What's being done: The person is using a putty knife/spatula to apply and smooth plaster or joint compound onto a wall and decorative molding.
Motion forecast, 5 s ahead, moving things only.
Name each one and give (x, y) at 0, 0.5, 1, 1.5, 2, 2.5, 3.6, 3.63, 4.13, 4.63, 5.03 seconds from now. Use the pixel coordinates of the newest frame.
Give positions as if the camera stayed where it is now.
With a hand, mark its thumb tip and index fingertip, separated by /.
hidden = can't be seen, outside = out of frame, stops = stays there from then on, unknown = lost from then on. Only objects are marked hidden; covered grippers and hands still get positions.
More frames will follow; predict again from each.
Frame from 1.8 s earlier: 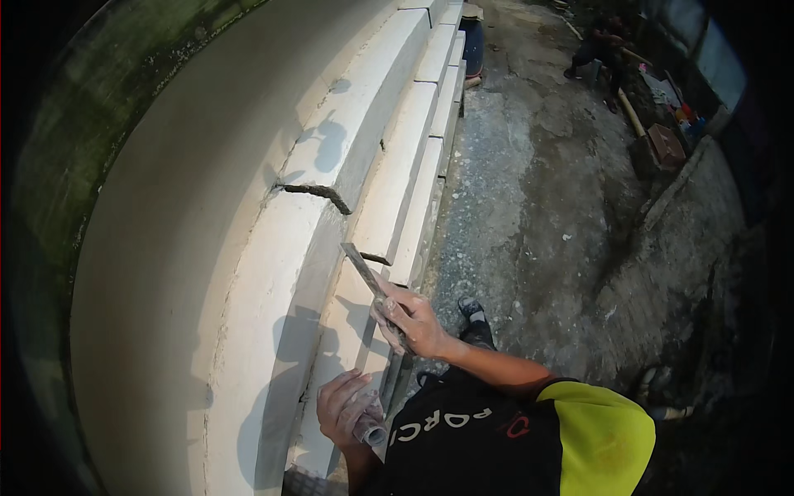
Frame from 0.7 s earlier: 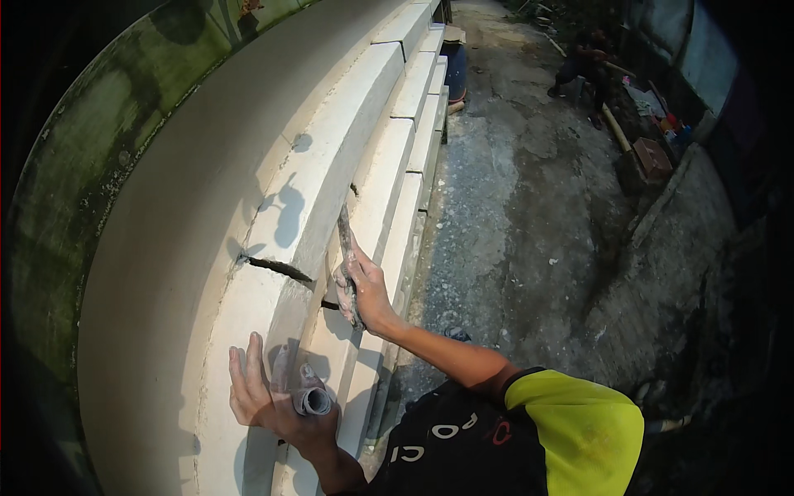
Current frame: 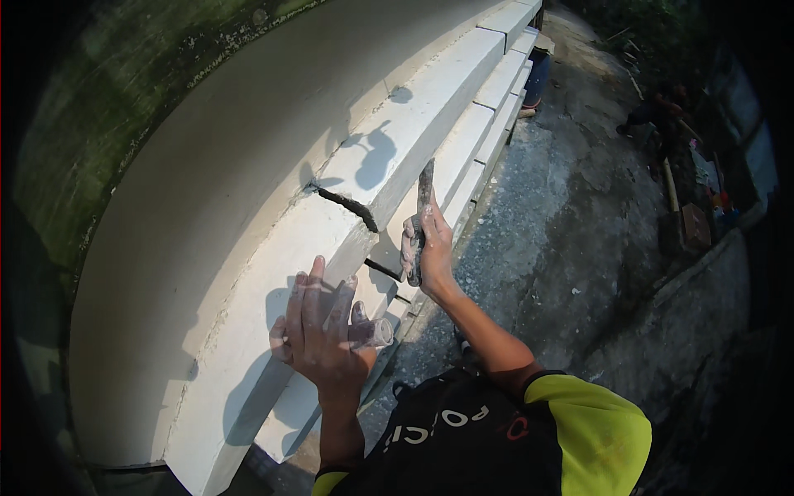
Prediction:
putty knife with dark handle: (422, 221) (449, 370) (453, 433) outside outside (226, 459) (269, 264) (274, 263) (360, 193) (381, 150) (373, 134)
short gray plastic pipe: (372, 332) (388, 319) (414, 420) (381, 489) outside (247, 477) (232, 269) (233, 263) (279, 191) (339, 129) (372, 102)
left hand: (350, 309)/(346, 289) (372, 307)/(366, 289) (424, 432)/(421, 432) (393, 494)/(390, 490) outside (250, 477)/(249, 475) (231, 269)/(236, 269) (234, 262)/(240, 262) (289, 175)/(296, 174) (346, 122)/(351, 123) (380, 101)/(385, 101)
right hand: (422, 210)/(422, 189) (445, 372)/(444, 349) (447, 449)/(447, 416) outside outside (229, 468)/(226, 461) (260, 281)/(272, 267) (263, 279)/(275, 266) (344, 201)/(362, 197) (366, 148)/(385, 153) (363, 129)/(375, 141)

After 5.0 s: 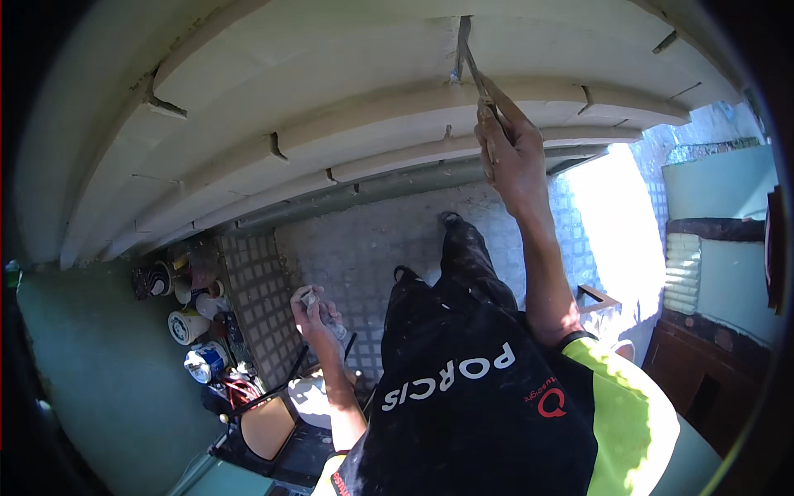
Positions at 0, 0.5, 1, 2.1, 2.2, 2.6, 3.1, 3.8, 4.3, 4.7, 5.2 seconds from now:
putty knife with dark handle: (480, 87) (466, 71) (477, 106) (540, 106) (543, 107) (515, 51) (504, 45) (491, 51) (506, 64) (500, 63) (532, 44)
short gray plastic pipe: (325, 312) (334, 281) (323, 281) (348, 125) (348, 125) (348, 128) (347, 130) (346, 128) (348, 133) (343, 130) (342, 128)
left hand: (315, 299)/(310, 291) (329, 270)/(322, 259) (324, 266)/(311, 250) (349, 122)/(347, 113) (348, 121)/(346, 114) (348, 124)/(345, 118) stops
right hand: (481, 116)/(481, 87) (474, 82)/(472, 56) (477, 110)/(476, 90) (563, 84)/(565, 89) (578, 67)/(570, 85) (604, 41)/(574, 58) (588, 26)/(561, 53) (549, 30)/(535, 56) (583, 52)/(553, 75) (570, 50)/(552, 70) (593, 28)/(574, 46)

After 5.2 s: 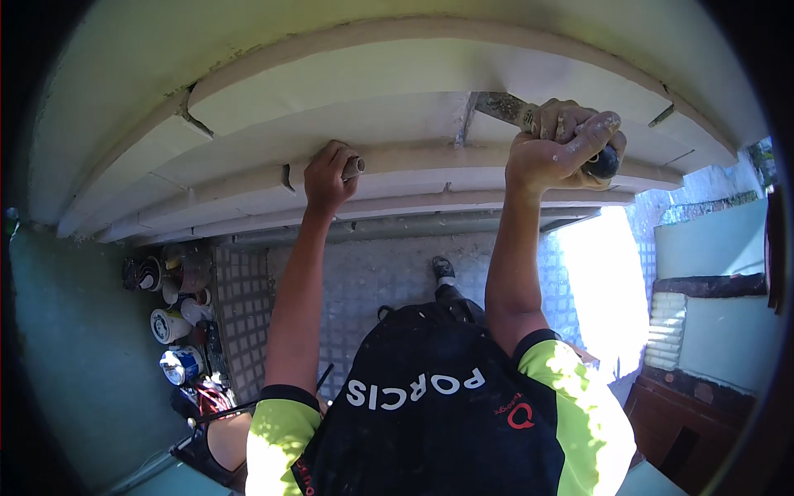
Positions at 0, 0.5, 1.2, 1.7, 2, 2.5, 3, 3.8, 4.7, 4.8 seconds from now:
putty knife with dark handle: (533, 120) (524, 122) (499, 119) (495, 135) (501, 141) (506, 137) (535, 112) (499, 116) (519, 129) (532, 122)
right hand: (591, 108)/(571, 124) (604, 113)/(574, 129) (549, 97)/(534, 122) (551, 115)/(537, 135) (539, 122)/(527, 147) (546, 118)/(530, 147) (573, 93)/(555, 117) (559, 106)/(539, 132) (585, 138)/(559, 155) (589, 135)/(565, 156)

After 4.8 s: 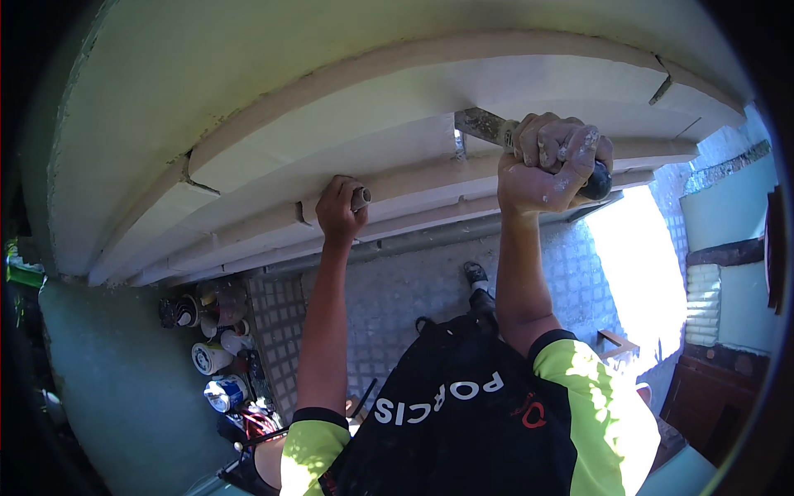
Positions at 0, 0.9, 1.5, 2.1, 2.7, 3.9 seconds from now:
putty knife with dark handle: (512, 136) (499, 148) (508, 185) (468, 203) (380, 322) (368, 339)
short gray plastic pipe: (359, 198) (369, 196) (373, 373) (380, 383) (389, 341) (375, 352)
left hand: (359, 198)/(357, 192) (370, 202)/(364, 194) (378, 368)/(376, 366) (377, 370)/(375, 365) (383, 316)/(385, 306) (367, 330)/(366, 325)
right hand: (574, 139)/(554, 165) (541, 141)/(534, 156) (547, 178)/(530, 184) (487, 222)/(495, 211) (431, 288)/(433, 272) (467, 183)/(466, 157)

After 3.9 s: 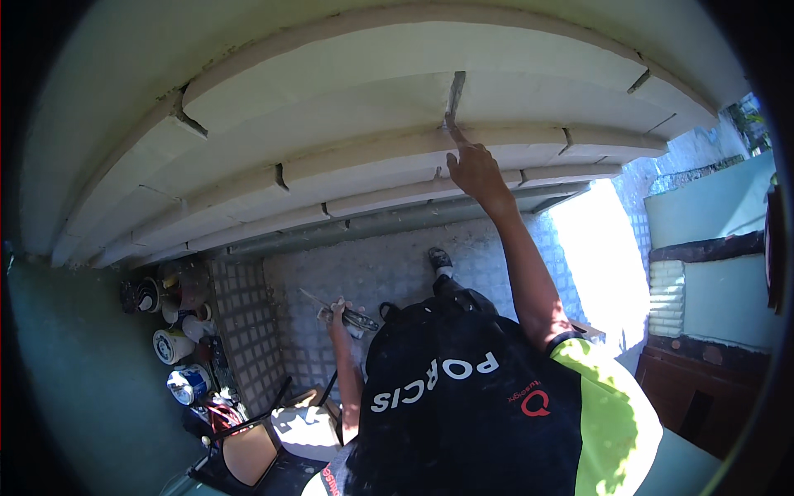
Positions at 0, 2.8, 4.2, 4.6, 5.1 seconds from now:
putty knife with dark handle: (341, 314) (325, 282) (314, 314) (309, 275) (341, 228)
short gray plastic pipe: (349, 327) (227, 342) (253, 257) (289, 237) (285, 241)
left hand: (340, 304)/(340, 299) (228, 334)/(224, 319) (252, 253)/(262, 249) (296, 225)/(298, 228) (295, 240)/(288, 231)
right hand: (453, 155)/(452, 131) (326, 302)/(331, 282) (306, 316)/(318, 311) (303, 276)/(315, 269) (335, 228)/(346, 218)

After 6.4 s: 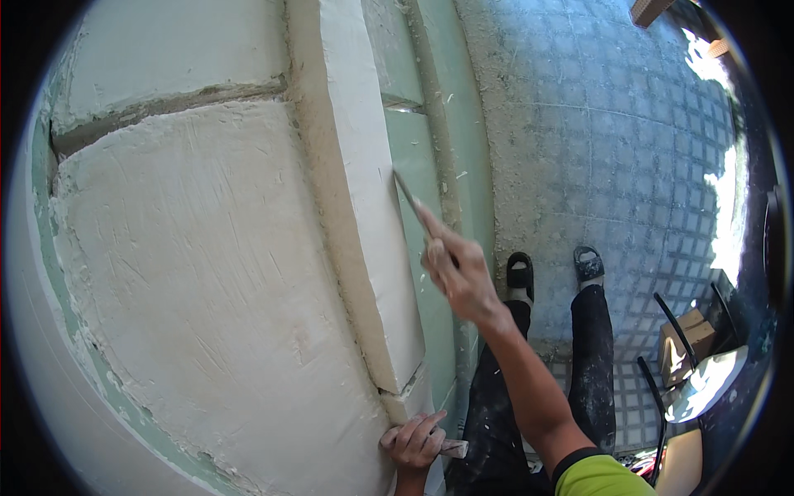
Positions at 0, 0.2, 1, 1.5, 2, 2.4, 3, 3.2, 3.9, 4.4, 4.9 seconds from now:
putty knife with dark handle: (424, 217) (419, 241) (432, 329) (408, 319) (383, 264) (395, 309) (410, 329) (408, 311) (417, 342) (416, 327) (407, 322)
short gray plastic pipe: (450, 448) (447, 448) (448, 451) (441, 459) (436, 460) (436, 461) (440, 464) (438, 463) stops
left hand: (447, 429)/(438, 436) (446, 430)/(435, 436) (446, 431)/(434, 437) (438, 439)/(428, 449) stops
right hand: (432, 249)/(419, 211) (428, 262)/(414, 232) (433, 326)/(415, 297) (423, 339)/(405, 301) (396, 305)/(387, 252) (413, 335)/(387, 303) (426, 344)/(398, 318) (428, 328)/(399, 303) (430, 352)/(406, 330) (434, 339)/(407, 315) (423, 342)/(397, 312)

